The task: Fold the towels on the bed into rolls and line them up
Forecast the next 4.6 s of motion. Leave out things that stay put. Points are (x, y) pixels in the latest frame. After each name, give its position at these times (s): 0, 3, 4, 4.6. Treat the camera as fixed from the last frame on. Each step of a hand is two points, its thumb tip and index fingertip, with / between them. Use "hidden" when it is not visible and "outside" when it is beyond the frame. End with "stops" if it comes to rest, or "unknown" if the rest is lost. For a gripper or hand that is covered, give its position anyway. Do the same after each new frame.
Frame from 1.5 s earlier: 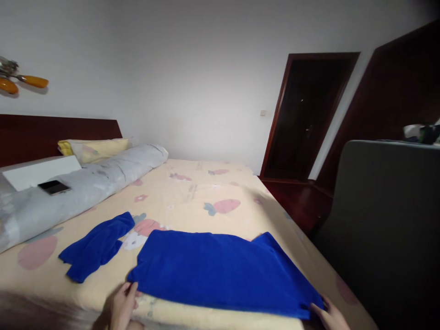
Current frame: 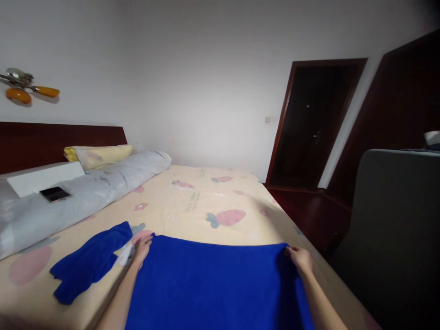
left hand: (150, 240)/(154, 238) (142, 296)/(143, 283) (161, 281)/(159, 262) (166, 249)/(164, 239)

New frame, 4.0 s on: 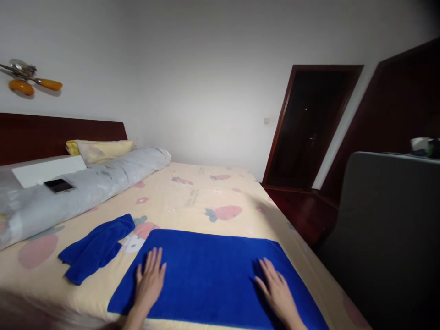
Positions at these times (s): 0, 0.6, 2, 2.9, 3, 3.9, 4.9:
blue towel: (213, 277) (213, 277) (212, 275) (214, 266) (211, 264) (217, 240) (211, 213)
left hand: (162, 267)/(161, 251) (167, 240)/(164, 232) (214, 237)/(213, 236) (201, 216)/(205, 216) (197, 213)/(200, 213) (182, 195)/(182, 194) (182, 180)/(177, 181)
right hand: (257, 280)/(260, 262) (255, 252)/(258, 242) unknown

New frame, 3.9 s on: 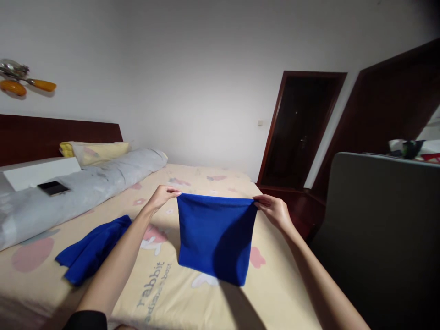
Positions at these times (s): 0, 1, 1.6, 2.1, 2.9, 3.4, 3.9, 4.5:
blue towel: (215, 237) (209, 212) (209, 202) (206, 258) (206, 262) stops
left hand: (182, 194)/(182, 193) (181, 179)/(176, 180) (177, 191)/(173, 192) (167, 287)/(165, 291) (199, 285)/(206, 267) (183, 281)/(190, 259) (184, 262)/(183, 248) (190, 234)/(188, 226)
right hand: (254, 203)/(253, 199) (242, 184)/(246, 184) (242, 196)/(244, 197) (245, 295)/(248, 301) (204, 291)/(201, 271) (222, 285)/(222, 266) (223, 265)/(229, 253) (219, 237)/(223, 229)

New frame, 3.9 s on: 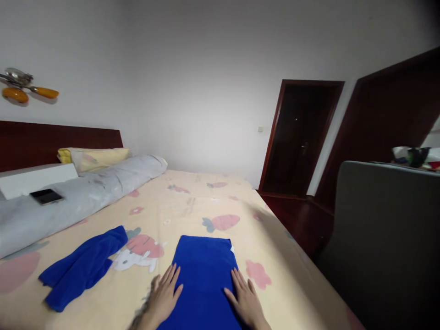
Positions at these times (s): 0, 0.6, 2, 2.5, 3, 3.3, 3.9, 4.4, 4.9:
blue towel: (204, 280) (204, 280) (205, 291) (204, 279) (204, 279) (204, 279) (204, 267) stops
left hand: (180, 281)/(180, 264) (188, 247)/(186, 238) outside/(164, 326) (159, 300)/(165, 292) (184, 327)/(193, 299) (160, 318)/(174, 299) (164, 280)/(170, 273) (195, 302)/(201, 279) (164, 291)/(177, 279)
right hand: (224, 285)/(230, 270) (219, 251)/(223, 242) unknown

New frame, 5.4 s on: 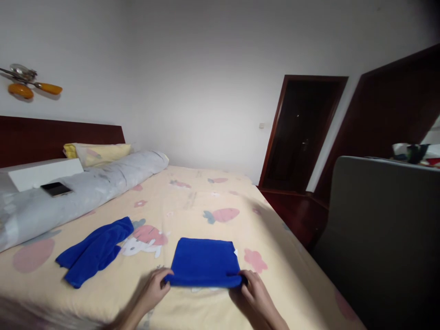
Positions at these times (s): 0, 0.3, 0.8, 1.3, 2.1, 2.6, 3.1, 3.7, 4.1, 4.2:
blue towel: (205, 263) (205, 262) (205, 261) (206, 260) (205, 263) (205, 263) (203, 250) stops
left hand: (165, 281)/(174, 275) (169, 270)/(175, 258) (191, 283)/(198, 263) (168, 276)/(183, 267) (189, 272)/(199, 252) (169, 274)/(182, 259) (177, 245)/(179, 243) (196, 256)/(201, 241) (176, 253)/(186, 241) (175, 252)/(186, 241)
right hand: (243, 284)/(237, 277) (240, 273)/(236, 262) (217, 285)/(215, 264) (241, 281)/(235, 271) (219, 270)/(212, 253) (237, 279)/(230, 262) (234, 250)/(231, 243) (211, 257)/(209, 242) (232, 257)/(226, 245) (233, 256)/(227, 245)

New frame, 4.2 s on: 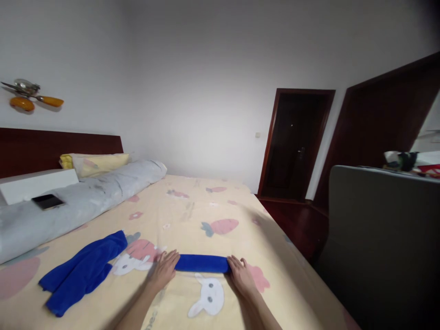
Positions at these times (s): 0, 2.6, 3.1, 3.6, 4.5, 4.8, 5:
blue towel: (202, 263) hidden hidden (312, 297) stops
blue towel: (83, 272) (88, 264) (81, 251) (130, 247) (200, 292) stops
left hand: (170, 270)/(182, 257) (63, 274)/(55, 279) (62, 221)/(52, 220) (150, 223)/(151, 218) (178, 273)/(182, 267) (186, 269)/(190, 259) (192, 277)/(191, 263)

